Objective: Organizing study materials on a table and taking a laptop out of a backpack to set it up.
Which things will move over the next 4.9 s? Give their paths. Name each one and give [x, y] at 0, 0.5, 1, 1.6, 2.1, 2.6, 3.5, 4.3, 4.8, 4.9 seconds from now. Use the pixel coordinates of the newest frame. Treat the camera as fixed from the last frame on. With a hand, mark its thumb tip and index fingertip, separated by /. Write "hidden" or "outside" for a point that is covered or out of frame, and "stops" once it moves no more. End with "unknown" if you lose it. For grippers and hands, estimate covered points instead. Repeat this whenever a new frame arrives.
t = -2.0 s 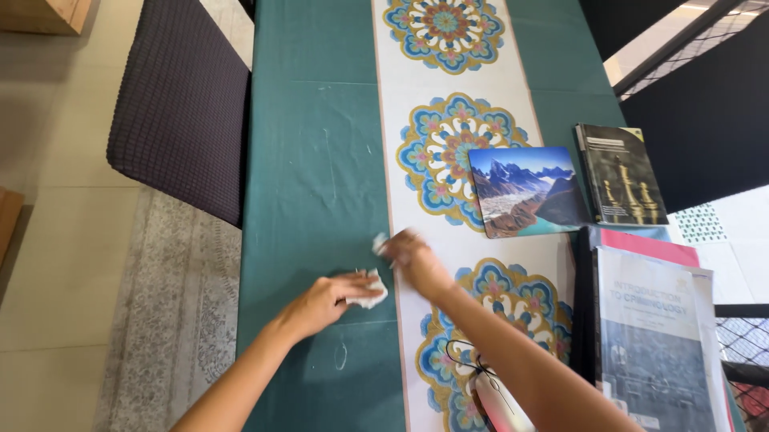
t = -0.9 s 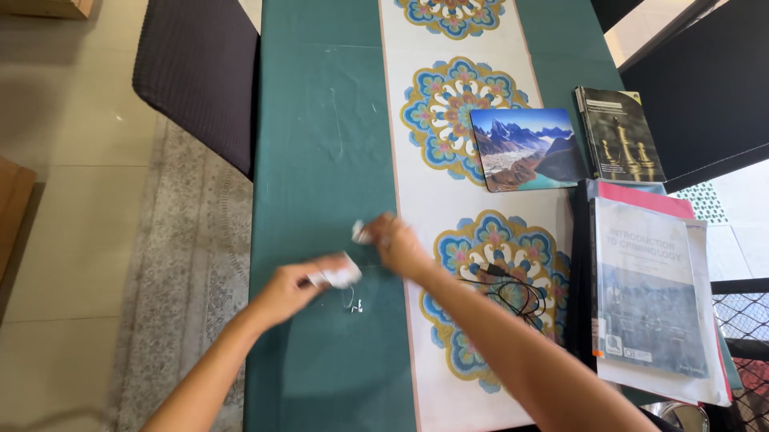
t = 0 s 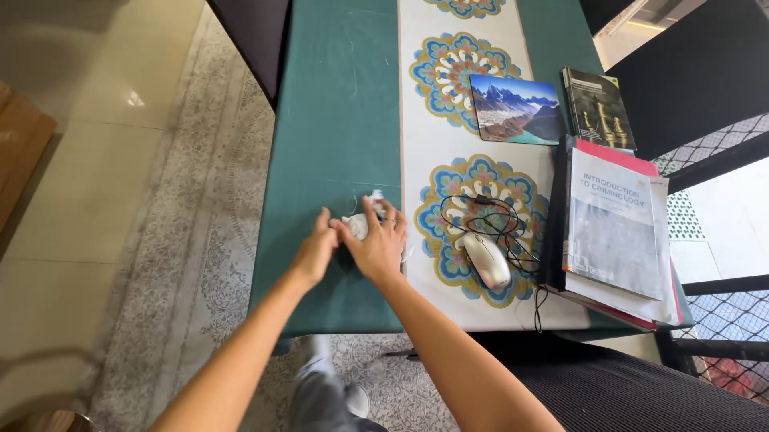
crumpled white paper: [376, 204] [316, 263] [419, 247] [392, 237] [369, 227] [186, 136] outside outside outside outside
left hand: [334, 232]/[331, 216] [267, 230]/[274, 211] [334, 271]/[338, 244] [330, 266]/[329, 250] [245, 222]/[240, 213] [124, 71]/[131, 59] outside outside outside outside
right hand: [337, 224]/[368, 198] [298, 260]/[311, 258] [438, 211]/[430, 216] [385, 254]/[377, 230] [357, 218]/[366, 218] [187, 87]/[174, 100] outside outside outside outside

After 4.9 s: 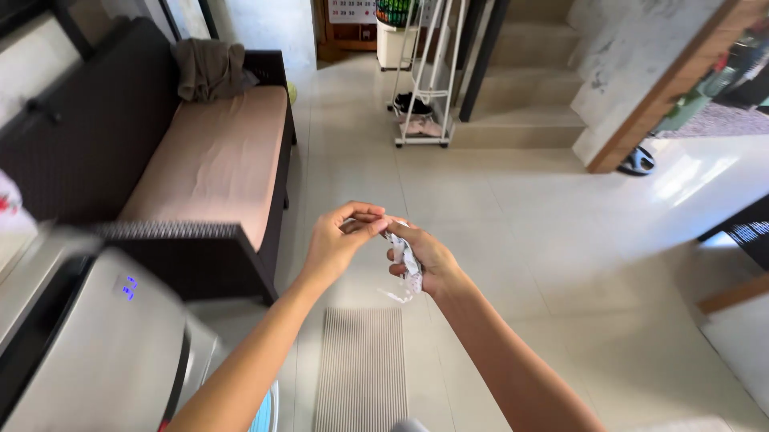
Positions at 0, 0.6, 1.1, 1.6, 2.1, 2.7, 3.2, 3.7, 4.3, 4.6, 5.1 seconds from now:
crumpled white paper: [406, 262] [375, 74] [351, 7] outside outside outside outside outside outside outside outside
left hand: [381, 222]/[382, 214] [342, 47]/[346, 53] outside outside outside outside outside outside outside outside outside
right hand: [389, 220]/[385, 222] [364, 49]/[366, 57] outside outside outside outside outside outside outside outside outside

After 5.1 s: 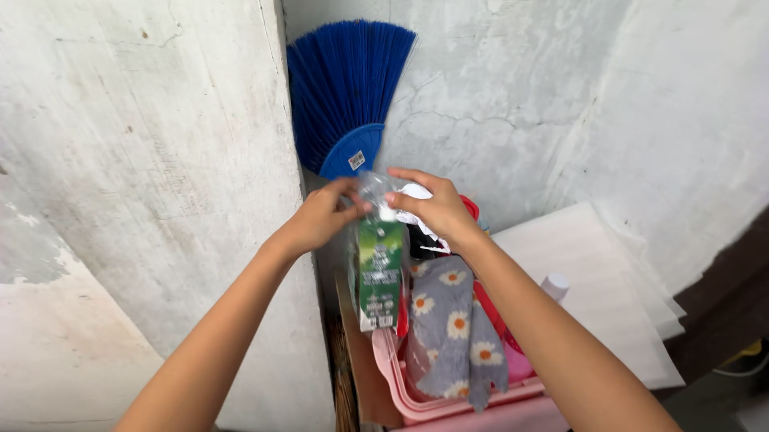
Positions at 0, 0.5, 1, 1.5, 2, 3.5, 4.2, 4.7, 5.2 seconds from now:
crumpled white paper: [416, 209] [438, 198] [418, 181] [441, 173] [384, 64] hidden hidden hidden hidden
clear plastic bag with green carton: [377, 258] [384, 260] [379, 258] [391, 251] [396, 255] [484, 224] hidden hidden hidden
left hand: [365, 204]/[353, 179] [371, 186]/[364, 165] [367, 120]/[352, 140] [370, 197]/[355, 188] [358, 141]/[363, 139] outside unknown
right hand: [387, 199]/[386, 176] [412, 178]/[409, 180] [392, 192]/[376, 167] [428, 180]/[426, 178] [378, 28]/[373, 16] outside unknown

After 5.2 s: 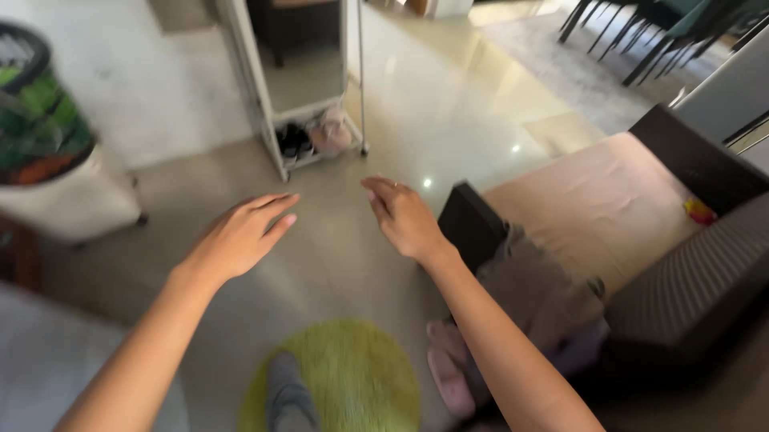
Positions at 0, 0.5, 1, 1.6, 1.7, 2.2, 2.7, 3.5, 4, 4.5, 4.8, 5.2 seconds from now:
left hand: [292, 219]/[295, 198] [343, 68]/[352, 62] [456, 0]/outside outside outside outside outside outside outside outside outside outside
right hand: [375, 195]/[367, 181] [400, 82]/[409, 77] [492, 26]/[497, 25] outside outside outside outside outside outside outside outside outside

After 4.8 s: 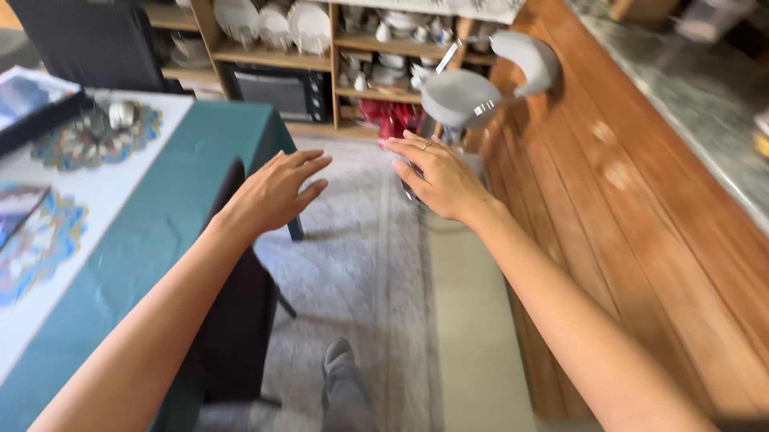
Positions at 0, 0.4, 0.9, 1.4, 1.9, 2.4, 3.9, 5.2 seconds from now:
stack of criminology book and folders: [30, 106] [30, 106] [30, 106] [30, 106] [30, 106] [30, 106] [39, 121] [8, 91]
left hand: [324, 184]/[328, 157] [323, 70]/[326, 55] outside outside outside outside [29, 143]/outside [39, 174]/[3, 192]
right hand: [395, 164]/[390, 145] [372, 40]/[369, 28] outside outside outside outside [48, 92]/[48, 73] outside

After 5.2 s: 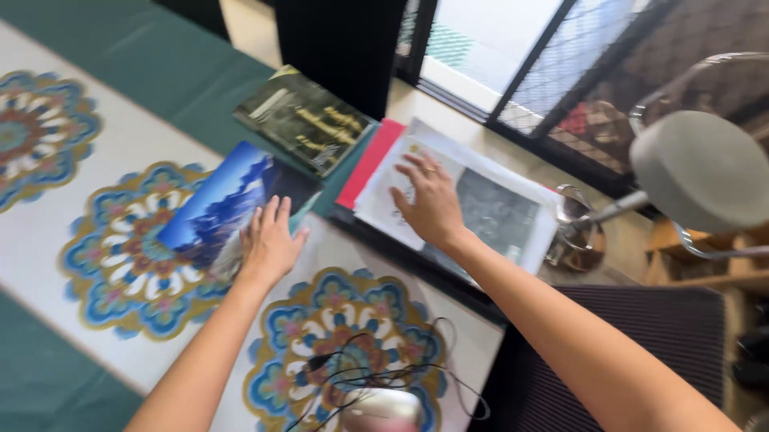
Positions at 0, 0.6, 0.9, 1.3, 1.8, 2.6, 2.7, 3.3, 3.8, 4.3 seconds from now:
mountain picture mouse pad: [238, 210] [236, 207] [235, 206] [242, 225] [245, 235] stops
left hand: [306, 231]/[284, 199] [282, 250]/[278, 216] [278, 246]/[275, 219] [288, 265]/[288, 240] [326, 289]/[328, 263] [330, 284]/[332, 268] [334, 287]/[336, 270] [307, 275]/[301, 264] [312, 281]/[303, 268] [341, 288]/[336, 280]
right hand: [393, 189]/[401, 161] [328, 161]/[331, 153] [345, 165]/[349, 161] [319, 215]/[322, 205] [342, 255]/[328, 239] [341, 268]/[337, 253] [347, 264]/[342, 254] [357, 261]/[350, 253] [356, 282]/[361, 266] [362, 429]/[332, 355]

